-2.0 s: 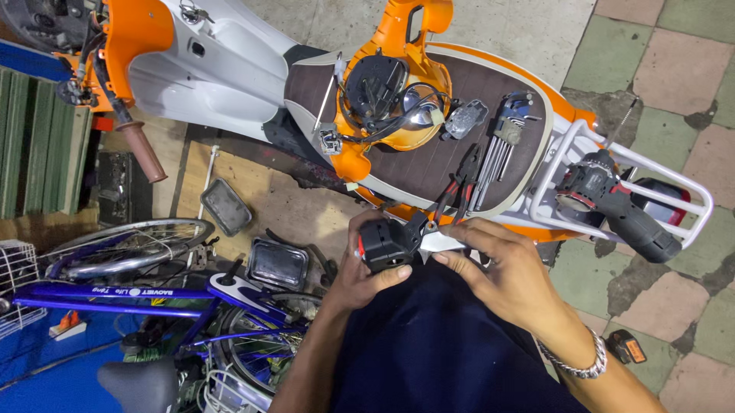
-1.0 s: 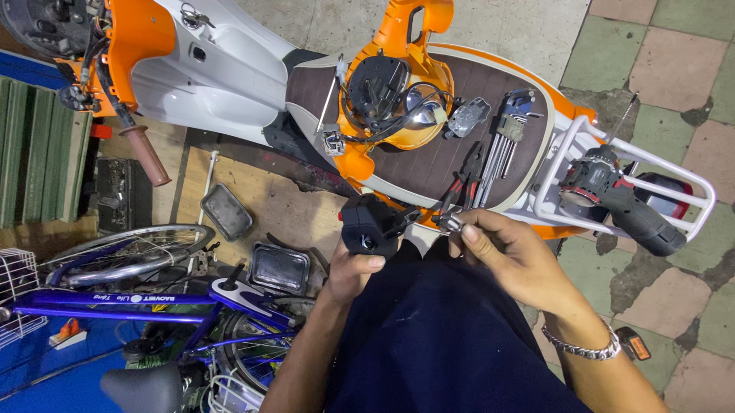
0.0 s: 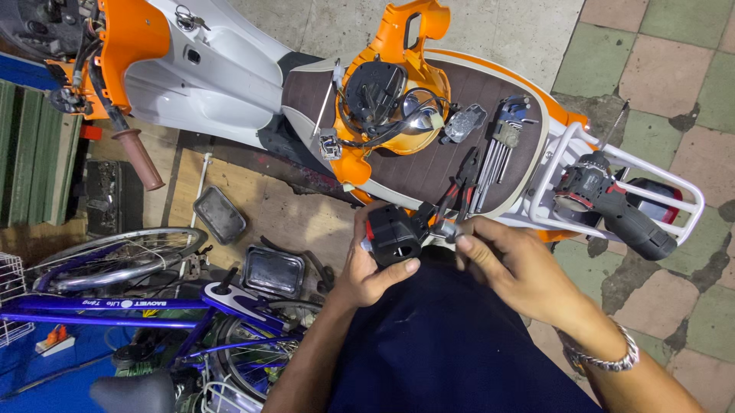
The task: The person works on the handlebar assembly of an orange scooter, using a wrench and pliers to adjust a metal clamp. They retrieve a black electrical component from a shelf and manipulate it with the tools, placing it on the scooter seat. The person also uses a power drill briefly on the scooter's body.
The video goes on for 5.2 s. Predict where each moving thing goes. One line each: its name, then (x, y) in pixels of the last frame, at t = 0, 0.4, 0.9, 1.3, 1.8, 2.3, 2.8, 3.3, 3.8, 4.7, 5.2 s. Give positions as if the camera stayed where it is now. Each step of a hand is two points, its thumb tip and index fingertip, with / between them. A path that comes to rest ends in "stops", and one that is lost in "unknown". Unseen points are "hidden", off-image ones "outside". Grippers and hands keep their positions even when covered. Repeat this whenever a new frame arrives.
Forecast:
black handlebar switch housing with red button: (393, 234) (392, 241) (397, 249) (395, 251) (394, 255) (397, 255) (390, 239) (414, 189) (432, 152) stops
silver brake lever: (452, 233) (463, 258) (478, 280) (476, 280) (471, 275) (469, 276) (467, 269) (445, 249) (447, 231) (333, 196) (302, 167)
left hand: (414, 264)/(390, 206) (414, 268)/(388, 213) (414, 271)/(392, 223) (413, 270)/(393, 225) (412, 267)/(390, 230) (407, 262)/(393, 229) (410, 260)/(388, 215) (430, 212)/(403, 170) (447, 178)/(412, 138) (307, 154)/(313, 154) (304, 118)/(307, 120)
right hand: (457, 245)/(457, 250) (456, 239)/(450, 261) (449, 244)/(450, 263) (444, 244)/(442, 259) (449, 235)/(433, 264) (453, 237)/(436, 260) (456, 241)/(444, 252) (454, 222)/(448, 228) (465, 207)/(455, 210) (331, 188)/(335, 186) (306, 159)/(311, 159)

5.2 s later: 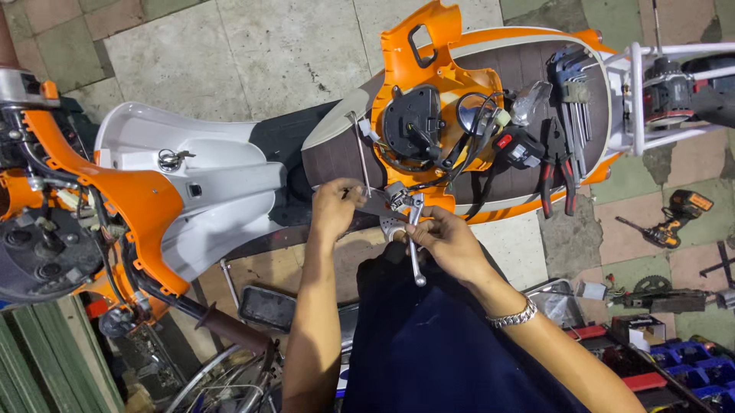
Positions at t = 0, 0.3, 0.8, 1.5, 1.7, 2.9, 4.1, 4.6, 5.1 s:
black handlebar switch housing with red button: (518, 147) (518, 147) (518, 147) (518, 147) (519, 149) (584, 196) (548, 162) (536, 161) (526, 156)
silver brake lever: (413, 241) (421, 232) (589, 153) (610, 109) stops
left hand: (362, 187)/(362, 187) (368, 180)/(369, 179) (460, 163)/(469, 162) (512, 171)/(515, 164) (494, 171)/(503, 161) (567, 190)/(554, 180) (529, 170)/(523, 164) (489, 120)/(480, 119) (512, 95)/(496, 97)
right hand: (411, 230)/(409, 225) (420, 225)/(419, 213) (587, 179)/(598, 172) (592, 133)/(601, 119) (553, 145)/(535, 144) (603, 204)/(594, 159) (564, 155)/(558, 146) (539, 163)/(548, 149) (539, 164)/(552, 147)

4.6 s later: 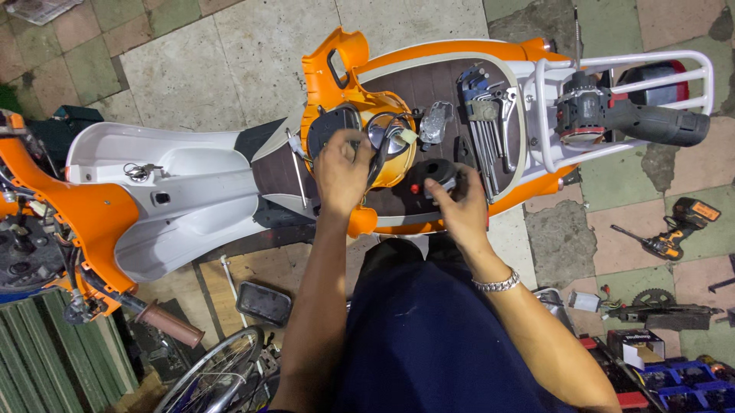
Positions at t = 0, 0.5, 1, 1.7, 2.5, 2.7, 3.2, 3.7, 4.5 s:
silver metal switch housing: (434, 123) (434, 123) (435, 127) (383, 195) (485, 208) (497, 205) (496, 197) (492, 200) (486, 202)
black cable with green wire and small switch: hidden hidden hidden (333, 185) (442, 198) (453, 197) (452, 190) (448, 193) (443, 194)
left hand: (369, 143)/(364, 141) (411, 115)/(401, 116) (388, 140)/(388, 131) (346, 204)/(335, 191) (446, 114)/(453, 106) (455, 115)/(464, 106) (443, 123)/(451, 99) (448, 110)/(441, 103) (440, 122)/(438, 104)
right hand: (427, 181)/(445, 166) (430, 181)/(454, 163) (467, 142)/(460, 100) (405, 200)/(378, 169) (491, 199)/(472, 190) (505, 195)/(485, 186) (505, 188)/(483, 182) (500, 191)/(478, 184) (496, 192)/(475, 180)

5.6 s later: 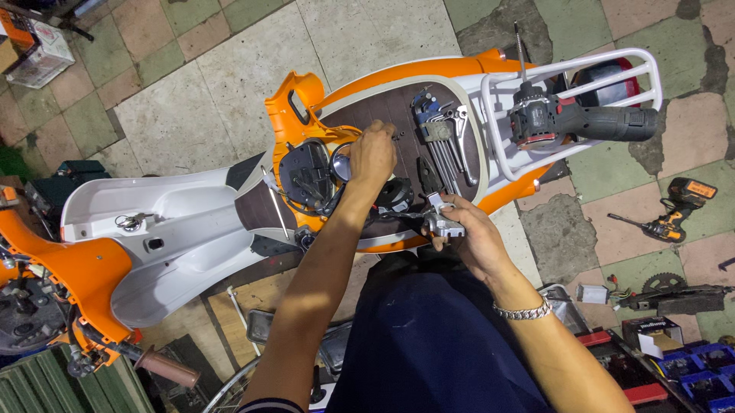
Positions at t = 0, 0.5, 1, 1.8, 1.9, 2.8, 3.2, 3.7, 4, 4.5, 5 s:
silver metal switch housing: (443, 218) (444, 217) (437, 230) (370, 276) (370, 275) (360, 298) (364, 309) (366, 299) (364, 312) (368, 305) (385, 298)
black cable with green wire and small switch: (401, 215) (402, 214) (392, 223) hidden hidden hidden hidden hidden (258, 298) (259, 297) (338, 237)
left hand: (389, 144)/(393, 132) (391, 146)/(391, 137) (416, 228)/(410, 214) (352, 271)/(350, 256) (351, 272)/(349, 256) (342, 296)/(336, 278) (337, 303)/(330, 295) (334, 300)/(329, 286) (339, 305)/(333, 299) (344, 303)/(337, 297) (367, 268)/(367, 255)
right hand: (449, 209)/(433, 197) (448, 207)/(431, 201) (442, 215)/(430, 207) (373, 265)/(372, 250) (369, 267)/(370, 252) (346, 313)/(349, 287) (366, 307)/(355, 279) (368, 293)/(363, 274) (370, 300)/(367, 286) (363, 300)/(360, 286) (372, 300)/(375, 286)

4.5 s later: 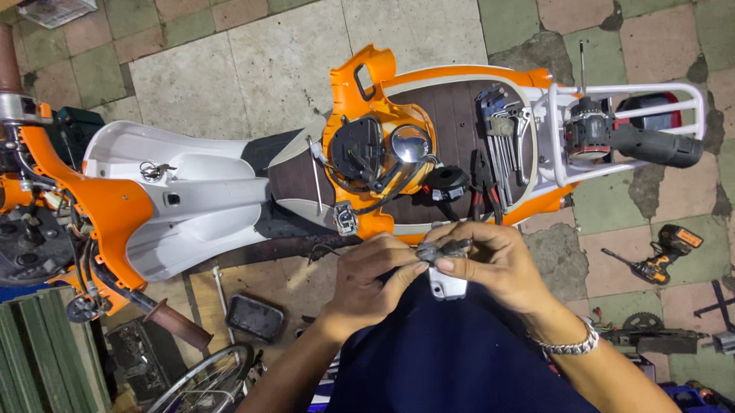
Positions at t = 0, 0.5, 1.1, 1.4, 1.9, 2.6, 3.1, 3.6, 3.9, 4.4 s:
silver metal switch housing: (447, 273) (445, 275) (461, 260) (474, 247) (465, 265) (444, 274) (433, 307) (430, 318) stops
black cable with green wire and small switch: (333, 250) (416, 205) (501, 159) (512, 202) (522, 212) (482, 232) (445, 245) (451, 268) (450, 279) (469, 287)
left hand: (422, 268)/(418, 260) (463, 231)/(461, 220) (488, 168)/(478, 143) (460, 259)/(452, 239) (433, 267)/(433, 255) (438, 272)/(434, 242) (427, 302)/(429, 274) (429, 317)/(431, 293) stops
right hand: (441, 268)/(435, 255) (434, 275)/(437, 263) (470, 227)/(442, 237) (504, 214)/(462, 208) (462, 268)/(454, 229) (455, 263)/(450, 231) (466, 294)/(445, 277) (457, 314)/(454, 302) (463, 310)/(462, 299) (459, 302)/(465, 294)

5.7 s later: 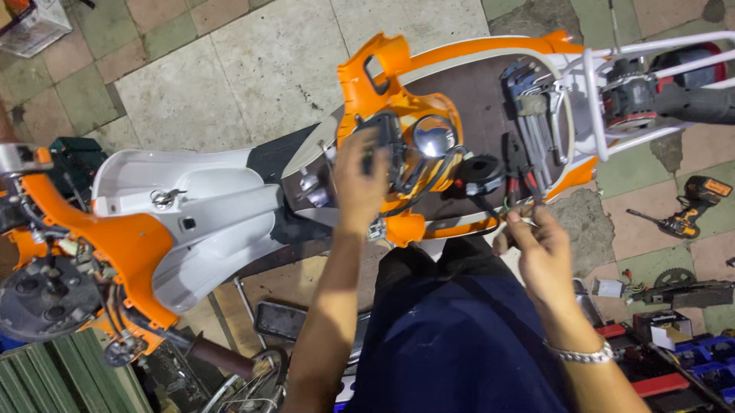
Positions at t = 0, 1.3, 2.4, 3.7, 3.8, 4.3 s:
black handlebar switch housing with red button: (479, 176) (479, 176) (489, 199) (516, 285) (516, 283) (511, 276)
black cable with green wire and small switch: (505, 218) (499, 154) (551, 221) (586, 293) (584, 289) (586, 280)
left hand: (382, 152)/(371, 132) (437, 108)/(444, 95) (500, 213)/(494, 173) (541, 295)/(563, 287) (539, 297)/(561, 286) (516, 287)/(554, 277)
right hand: (512, 213)/(505, 216) (507, 160)/(500, 174) (555, 221)/(541, 227) (603, 312)/(604, 316) (601, 306)/(603, 316) (586, 287)/(599, 276)

